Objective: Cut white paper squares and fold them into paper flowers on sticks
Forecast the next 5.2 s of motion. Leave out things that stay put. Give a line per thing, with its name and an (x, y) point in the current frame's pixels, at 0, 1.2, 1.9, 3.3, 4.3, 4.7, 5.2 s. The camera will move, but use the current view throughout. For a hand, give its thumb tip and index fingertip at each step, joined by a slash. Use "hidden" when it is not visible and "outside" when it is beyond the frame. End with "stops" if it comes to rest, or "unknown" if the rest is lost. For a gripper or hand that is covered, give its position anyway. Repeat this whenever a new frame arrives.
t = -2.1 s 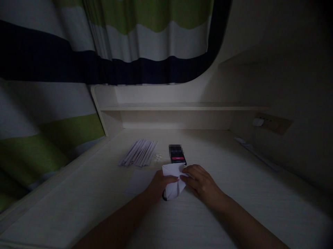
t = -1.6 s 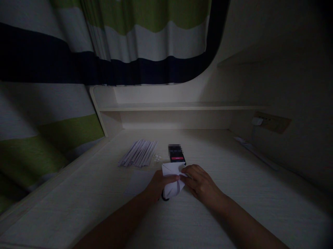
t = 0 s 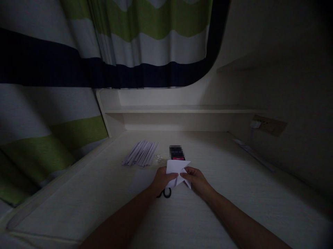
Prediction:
white folded paper pinwheel flower: (177, 173) (178, 171) (184, 185) (180, 183) (182, 188) (182, 186) (182, 168)
left hand: (178, 175)/(178, 171) (178, 174)/(178, 172) (181, 187)/(181, 186) (179, 185)/(180, 183) (180, 190)/(178, 189) (181, 187)/(179, 185) (182, 174)/(183, 170)

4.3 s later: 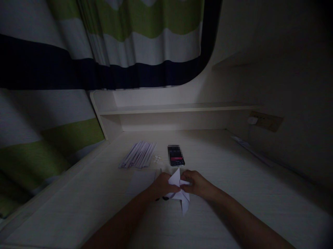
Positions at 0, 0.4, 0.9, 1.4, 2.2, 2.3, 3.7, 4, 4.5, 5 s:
white folded paper pinwheel flower: (180, 189) (180, 187) (180, 168) (178, 169) (185, 186) (185, 185) (178, 184) (179, 184) (178, 182) (175, 172)
left hand: (178, 191)/(176, 190) (179, 188)/(177, 185) (180, 175)/(181, 171) (179, 173)/(180, 171) (181, 189)/(179, 190) (181, 189)/(181, 189) (178, 184)/(178, 185) (178, 185)/(179, 183) (177, 181)/(179, 179) (175, 173)/(176, 173)
right hand: (183, 187)/(182, 185) (183, 188)/(180, 186) (183, 170)/(182, 169) (180, 171)/(180, 171) (188, 165)/(187, 166) (186, 168)/(185, 169) (183, 186)/(178, 187) (184, 186)/(177, 186) (186, 183)/(176, 182) (179, 171)/(181, 169)

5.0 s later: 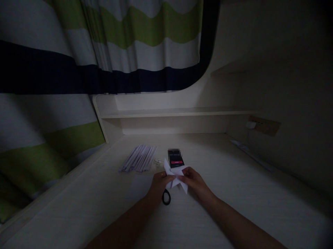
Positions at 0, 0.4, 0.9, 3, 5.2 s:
white folded paper pinwheel flower: (176, 176) (178, 178) (178, 181) (159, 166) (170, 175)
black-handled scissors: (165, 196) (165, 196) (165, 196) (174, 185) (174, 183)
left hand: (176, 177)/(177, 177) (179, 180)/(180, 179) (178, 182)/(178, 184) (162, 180)/(160, 171) (169, 176)/(171, 176)
right hand: (180, 175)/(182, 173) (179, 178)/(180, 177) (179, 181)/(178, 180) (183, 182)/(179, 180) (179, 179)/(175, 166)

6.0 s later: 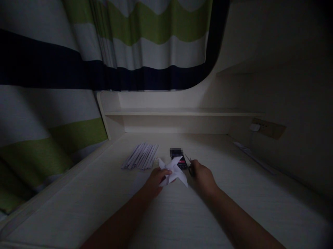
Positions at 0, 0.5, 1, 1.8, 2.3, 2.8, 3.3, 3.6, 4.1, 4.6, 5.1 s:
black-handled scissors: (191, 167) (191, 176) (189, 176) (187, 184) (187, 190) (188, 187) (190, 181) (187, 187) (188, 186) (190, 180) (190, 191)
left hand: (172, 172)/(173, 172) (170, 173)/(170, 173) (172, 174)/(172, 175) (172, 175)/(172, 177) (172, 175)/(172, 176) (172, 175)/(172, 176) (171, 175)/(170, 177) (170, 176)/(169, 179) stops
right hand: (190, 170)/(190, 165) (182, 172)/(185, 175) (179, 176)/(182, 178) (181, 182)/(179, 185) (180, 184)/(177, 182) (181, 181)/(177, 181) (179, 174)/(180, 183) (178, 182)/(178, 186) (178, 181)/(179, 189) (180, 174)/(179, 184) (180, 186)/(178, 187)

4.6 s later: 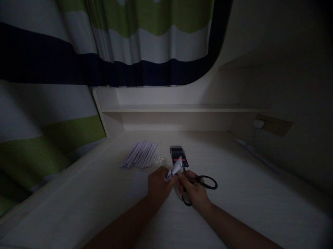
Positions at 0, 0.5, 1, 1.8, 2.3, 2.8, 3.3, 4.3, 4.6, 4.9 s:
black-handled scissors: (190, 181) (191, 192) (189, 180) (191, 182) (188, 182) (192, 192) (189, 181) (193, 180) (190, 181) (192, 179)
right hand: (180, 174)/(179, 184) (180, 186)/(178, 188) (180, 172)/(179, 181) (178, 177)/(180, 187) (180, 173)/(180, 180) (180, 186)/(179, 190) (179, 173)/(182, 180) stops

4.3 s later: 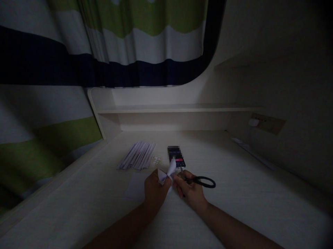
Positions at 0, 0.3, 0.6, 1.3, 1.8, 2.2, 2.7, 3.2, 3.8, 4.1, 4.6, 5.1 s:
white folded paper pinwheel flower: (168, 174) (172, 171) (170, 173) (168, 174) (171, 173) (169, 176) (171, 172) (171, 171) (170, 172) (174, 171) (172, 173) (170, 173)
black-handled scissors: (189, 181) (186, 181) (189, 179) (188, 179) (188, 178) (191, 195) (186, 179) (190, 180) (190, 183) (189, 181) (191, 181) (191, 177)
right hand: (174, 176)/(176, 185) (177, 174)/(179, 183) (176, 175)/(178, 185) (174, 175)/(176, 184) (176, 174)/(178, 184) (179, 188)/(178, 192) (176, 172)/(177, 183) (176, 173)/(176, 181) (175, 176)/(177, 183) (179, 171)/(178, 181) (176, 175)/(178, 184) (176, 173)/(179, 183)

